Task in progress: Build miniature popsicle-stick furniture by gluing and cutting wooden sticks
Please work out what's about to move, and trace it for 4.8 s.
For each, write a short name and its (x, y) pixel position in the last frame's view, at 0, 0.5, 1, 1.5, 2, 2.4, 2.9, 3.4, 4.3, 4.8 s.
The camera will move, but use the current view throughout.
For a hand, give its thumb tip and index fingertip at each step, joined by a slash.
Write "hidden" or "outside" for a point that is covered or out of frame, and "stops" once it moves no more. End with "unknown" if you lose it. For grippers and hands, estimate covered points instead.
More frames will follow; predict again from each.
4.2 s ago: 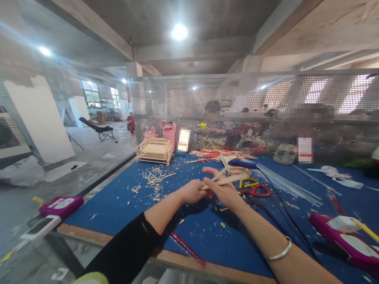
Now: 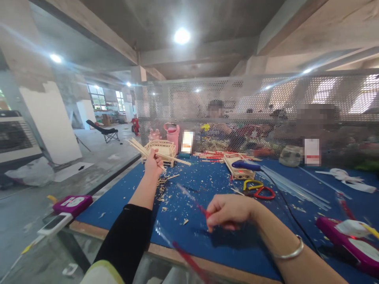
bundle of wooden sticks: (148, 154) (170, 153) (195, 167) (168, 160) (178, 169) (180, 170) (185, 165) (192, 164) (151, 159) (158, 157)
stick in red plastic wrapper: hidden hidden hidden hidden hidden (199, 156) (200, 178) (202, 172) (188, 196) (216, 233)
left hand: (153, 148)/(157, 150) (179, 151)/(181, 156) (203, 163)/(204, 173) (175, 152)/(176, 161) (182, 160)/(185, 168) (184, 164)/(188, 169) (196, 161)/(198, 165) (203, 161)/(203, 168) (160, 152)/(161, 153) (165, 151)/(167, 153)
right hand: (205, 226)/(210, 234) (208, 175)/(211, 191) (202, 181)/(207, 192) (210, 174)/(209, 178) (200, 165)/(202, 162) (198, 166)/(195, 167) (209, 180)/(202, 187) (205, 182)/(206, 195) (203, 230)/(219, 245) (215, 241)/(225, 266)

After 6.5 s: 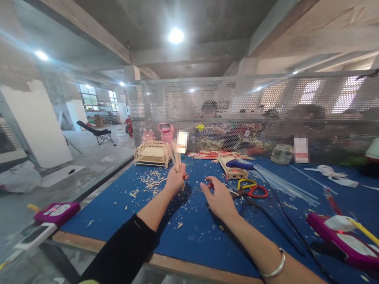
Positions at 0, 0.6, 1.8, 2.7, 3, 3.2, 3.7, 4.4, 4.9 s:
bundle of wooden sticks: (178, 164) (176, 174) (178, 178) (171, 161) (195, 163) (183, 165) (162, 157) (146, 159) (151, 159)
stick in red plastic wrapper: hidden hidden (193, 157) (185, 169) (204, 163) (195, 165) (189, 189) (171, 244) (164, 263)
left hand: (189, 165)/(184, 171) (182, 164)/(183, 170) (184, 168)/(185, 174) (182, 155)/(183, 163) (205, 166)/(204, 173) (191, 160)/(195, 166) (165, 153)/(169, 157) (150, 153)/(153, 154) (154, 150)/(156, 154)
right hand: (203, 183)/(205, 179) (200, 167)/(203, 163) (194, 168)/(192, 171) (192, 185)/(191, 184) (197, 180)/(197, 191) (195, 180)/(198, 192) (193, 235)/(204, 240) outside outside

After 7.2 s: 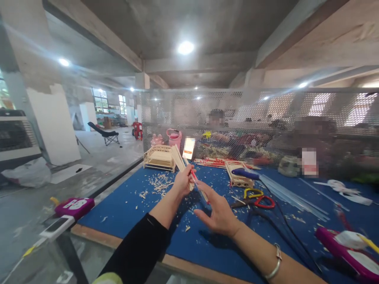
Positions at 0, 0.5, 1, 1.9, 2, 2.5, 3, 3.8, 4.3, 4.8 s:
bundle of wooden sticks: (188, 171) (199, 170) (181, 161) (167, 159) (175, 150) (208, 198) (206, 202) (210, 199) (206, 198) (209, 200)
stick in red plastic wrapper: (197, 183) (206, 173) (200, 180) outside hidden hidden hidden hidden hidden hidden
right hand: (198, 206)/(195, 192) (207, 185)/(209, 198) (202, 193)/(210, 205) outside unknown

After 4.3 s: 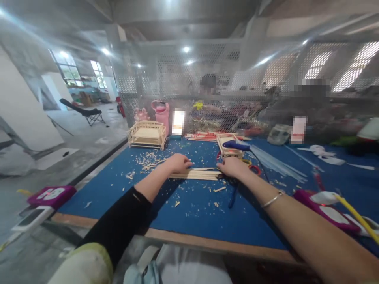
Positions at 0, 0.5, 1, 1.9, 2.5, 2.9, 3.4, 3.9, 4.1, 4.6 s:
bundle of wooden sticks: (194, 174) (195, 169) (194, 167) (195, 164) (195, 167) (195, 166) (195, 168) stops
left hand: (191, 164)/(188, 168) (190, 166)/(191, 169) (198, 178)/(200, 172) (194, 175)/(198, 173) (191, 182)/(194, 172) (193, 176)/(195, 168) (194, 175)/(196, 167) (179, 156)/(181, 151) (176, 160)/(175, 163) (179, 180)/(177, 181)

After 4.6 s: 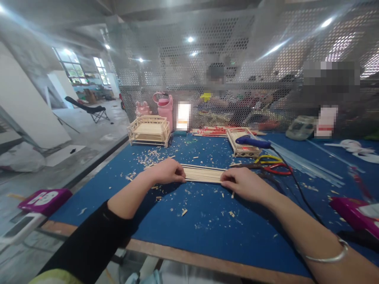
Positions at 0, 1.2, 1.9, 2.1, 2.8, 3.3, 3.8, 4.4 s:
bundle of wooden sticks: (203, 174) (209, 174) stops
blue-handled cutting pliers: hidden (259, 175) (265, 161) (246, 138) (239, 151) (239, 151) (258, 141) (259, 141)
single thin wooden stick: hidden hidden (197, 165) (197, 155) (200, 165) (189, 158) (194, 157) (201, 152)
left hand: (184, 182)/(182, 182) (204, 176)/(199, 174) (206, 171)/(201, 170) (206, 154)/(209, 160) (217, 161)/(213, 174) (205, 145)/(208, 151) (197, 147)/(198, 149) (207, 156)/(207, 161)
right hand: (222, 182)/(223, 188) (272, 182)/(273, 184) (275, 174)/(274, 163) (252, 155)/(257, 145) (242, 186)/(213, 159) (262, 200)/(212, 162) (261, 175)/(241, 150) (244, 173)/(240, 148)

